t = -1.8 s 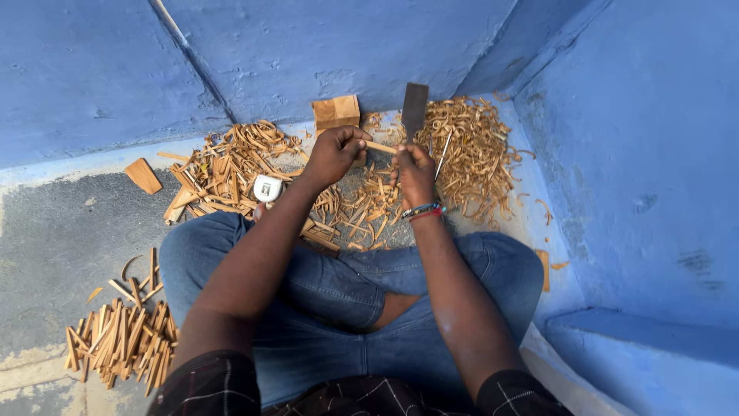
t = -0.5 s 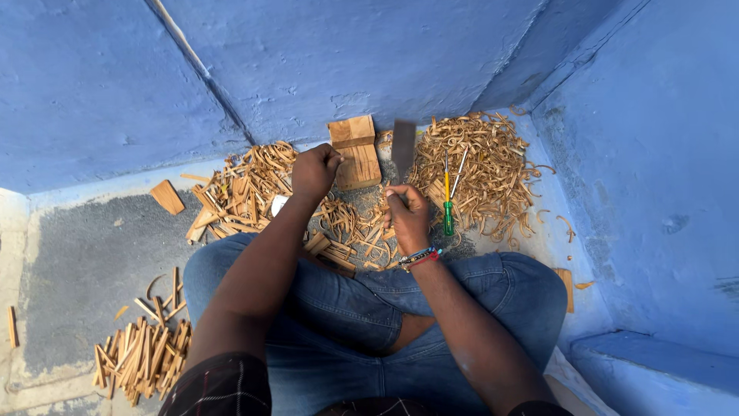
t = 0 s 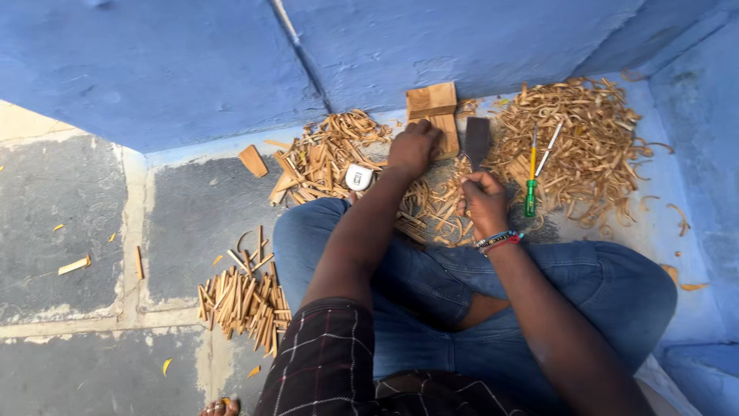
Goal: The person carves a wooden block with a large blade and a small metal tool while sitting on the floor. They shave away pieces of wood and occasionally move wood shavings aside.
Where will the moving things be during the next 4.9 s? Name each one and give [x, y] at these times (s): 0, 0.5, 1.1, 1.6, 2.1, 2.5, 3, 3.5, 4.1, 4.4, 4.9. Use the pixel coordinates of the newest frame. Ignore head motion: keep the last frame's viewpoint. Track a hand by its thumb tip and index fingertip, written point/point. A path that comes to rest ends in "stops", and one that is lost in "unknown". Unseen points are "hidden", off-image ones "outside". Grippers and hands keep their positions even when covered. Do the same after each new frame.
wide flat metal chisel: [476, 162] [463, 171] [456, 176] [448, 190] [442, 179] [441, 169] [436, 151] [511, 134] [475, 166] [468, 170] [461, 178]
left hand: [435, 152]/[436, 137] [431, 151]/[434, 147] [437, 155]/[436, 140] [426, 152]/[436, 138] [423, 150]/[434, 135] [426, 148]/[436, 130] [425, 163]/[433, 136] [431, 168]/[440, 140] [429, 162]/[443, 145] [432, 161]/[438, 151] [438, 158]/[438, 150]
right hand: [463, 182]/[462, 183] [449, 193]/[449, 182] [451, 198]/[461, 180] [447, 208]/[452, 194] [443, 194]/[446, 182] [439, 185]/[443, 172] [439, 166]/[442, 154] [503, 162]/[510, 148] [472, 181]/[478, 170] [466, 185]/[472, 175] [459, 193]/[463, 182]

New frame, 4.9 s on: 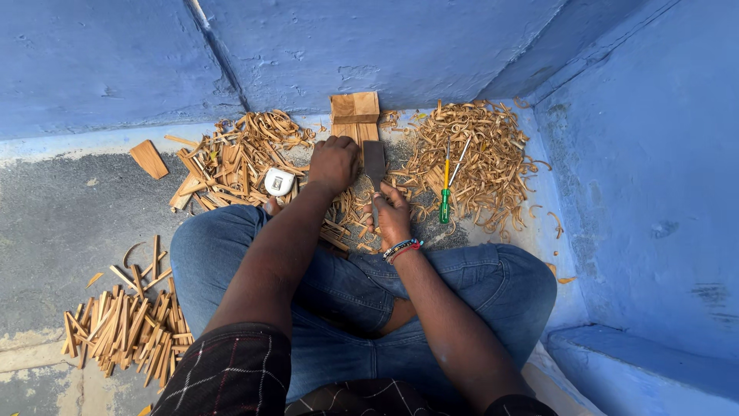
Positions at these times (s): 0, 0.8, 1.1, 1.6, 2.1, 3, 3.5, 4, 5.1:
wide flat metal chisel: [376, 179] [369, 194] [365, 184] [361, 172] [370, 162] [385, 180] [381, 182] [367, 185] [369, 155]
left hand: [355, 159]/[355, 152] [349, 164]/[357, 150] [348, 160]/[353, 148] [347, 161]/[352, 138] [351, 166]/[346, 126] [355, 152]/[356, 148] [348, 155]/[359, 140] [348, 155]/[356, 143] [348, 167]/[335, 125]
right hand: [376, 194]/[379, 182] [374, 206]/[371, 197] [374, 200]/[369, 190] [368, 186]/[364, 177] [374, 175]/[372, 166] [385, 193]/[387, 183] [378, 199]/[384, 183] [371, 201]/[372, 188] [370, 173]/[372, 158]

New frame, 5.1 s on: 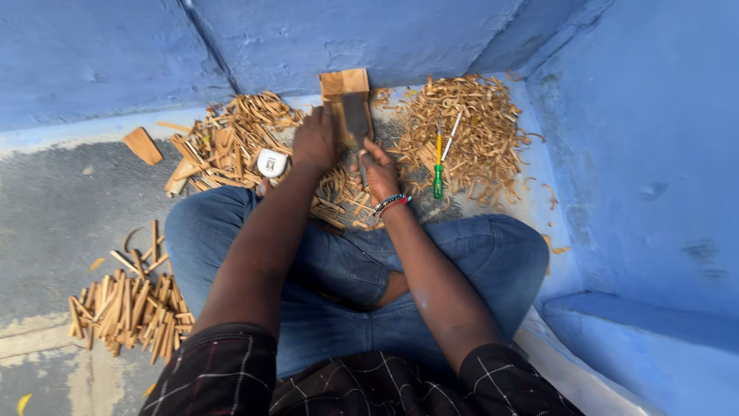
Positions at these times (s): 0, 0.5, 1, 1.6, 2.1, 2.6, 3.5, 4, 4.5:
wide flat metal chisel: [359, 134] [387, 160] [373, 158] [369, 158] [370, 161] [373, 168] [370, 171] [362, 161] [356, 140]
left hand: [339, 148]/[323, 104] [351, 152]/[352, 129] [345, 142]/[353, 136] [344, 144]/[347, 132] [341, 133]/[344, 131] [345, 135]/[351, 131] [347, 137]/[355, 128] stops
right hand: [361, 152]/[363, 137] [387, 175]/[391, 162] [373, 174]/[377, 162] [369, 173]/[374, 162] [371, 177]/[374, 165] [376, 184]/[379, 171] [374, 186]/[375, 175] [364, 177]/[366, 164] [361, 155]/[361, 145]

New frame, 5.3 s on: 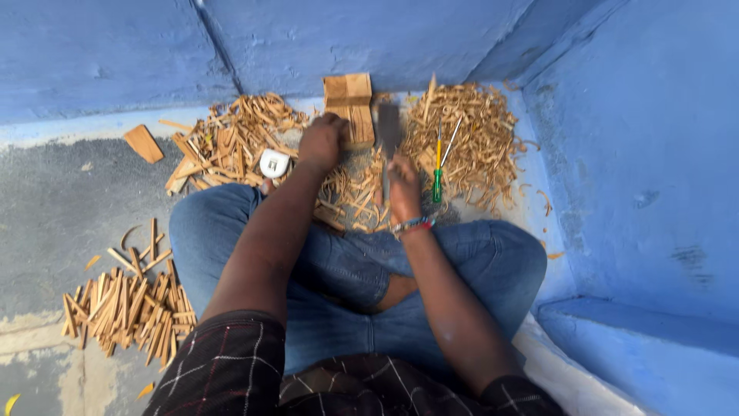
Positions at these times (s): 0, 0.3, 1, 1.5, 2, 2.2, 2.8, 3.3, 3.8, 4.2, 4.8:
wide flat metal chisel: [388, 146] [376, 158] [369, 167] [364, 170] [360, 166] [358, 160] [352, 144] [387, 147] [379, 152] [374, 162] [366, 168]
left hand: [342, 132]/[347, 120] [347, 144]/[355, 136] [344, 140]/[348, 126] [345, 146]/[350, 125] [346, 139]/[349, 129] [349, 136]/[349, 128] [341, 141]/[345, 116] [338, 138]/[348, 124] [340, 141]/[351, 127] [341, 139]/[348, 134] [341, 136]/[348, 119]
right hand: [389, 164]/[388, 156] [376, 175]/[377, 168] [371, 180]/[369, 175] [366, 184]/[368, 177] [362, 180]/[362, 174] [360, 174]/[358, 167] [351, 161]/[351, 154] [384, 164]/[382, 158] [376, 167]/[377, 161] [371, 175]/[369, 170] [366, 185]/[365, 178]

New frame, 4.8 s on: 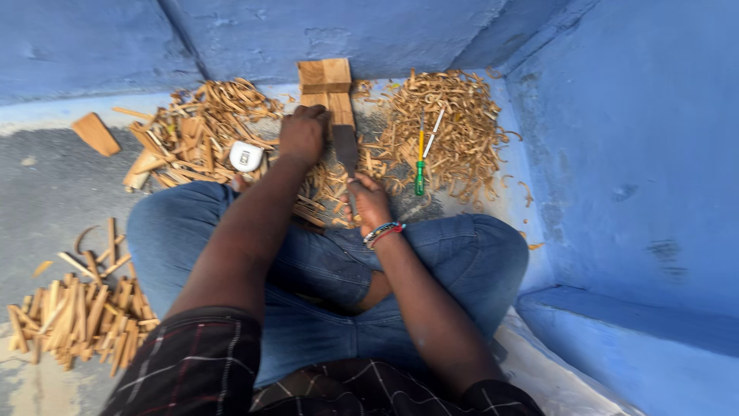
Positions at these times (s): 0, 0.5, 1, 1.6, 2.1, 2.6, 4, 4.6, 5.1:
wide flat metal chisel: [349, 164] [340, 165] [337, 153] [334, 138] [372, 128] [362, 145] [346, 167] [336, 168] [336, 155]
left hand: [321, 130]/[328, 112] [319, 134]/[329, 113] [315, 146]/[325, 109] [319, 137]/[324, 110] [329, 136]/[327, 109] [323, 137]/[328, 135] [316, 135]/[326, 125] [314, 133]/[325, 126] [315, 131]/[323, 115]
right hand: [349, 182]/[348, 175] [343, 183]/[343, 176] [342, 171]/[342, 164] [338, 150]/[336, 146] [367, 150]/[364, 145] [362, 167]/[363, 160] [346, 187]/[353, 171] [341, 185]/[342, 172] [341, 171]/[340, 159]

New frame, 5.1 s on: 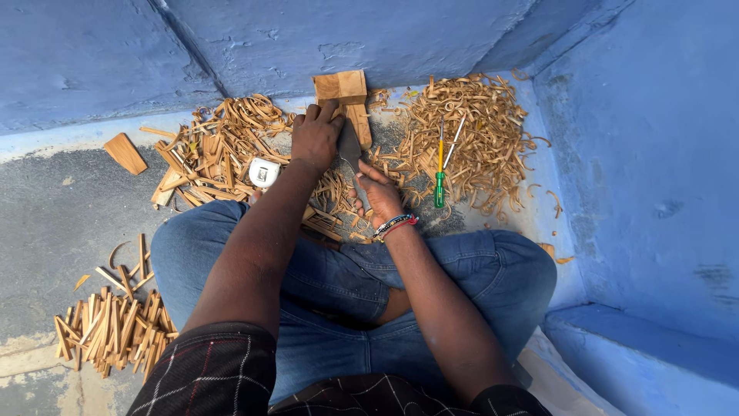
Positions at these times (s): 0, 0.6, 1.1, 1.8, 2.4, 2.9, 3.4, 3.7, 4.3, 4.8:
wide flat metal chisel: [352, 158] [346, 144] [397, 130] [374, 159] [365, 166] [348, 177] [344, 170] [345, 161] [345, 148] [367, 137]
left hand: [331, 134]/[339, 118] [325, 129]/[335, 109] [334, 126]/[333, 121] [337, 145]/[347, 135] [330, 141]/[336, 137] [328, 142]/[338, 134] [326, 138]/[334, 127] [325, 130]/[332, 117] [324, 129]/[333, 111] [323, 131]/[327, 117]
right hand: [358, 175]/[357, 162] [350, 160]/[349, 148] [394, 154]/[397, 143] [370, 177]/[373, 166] [364, 185]/[368, 172] [349, 200]/[352, 186] [346, 190]/[345, 177] [348, 176]/[349, 165] [349, 165]/[349, 155] [362, 163]/[366, 148]

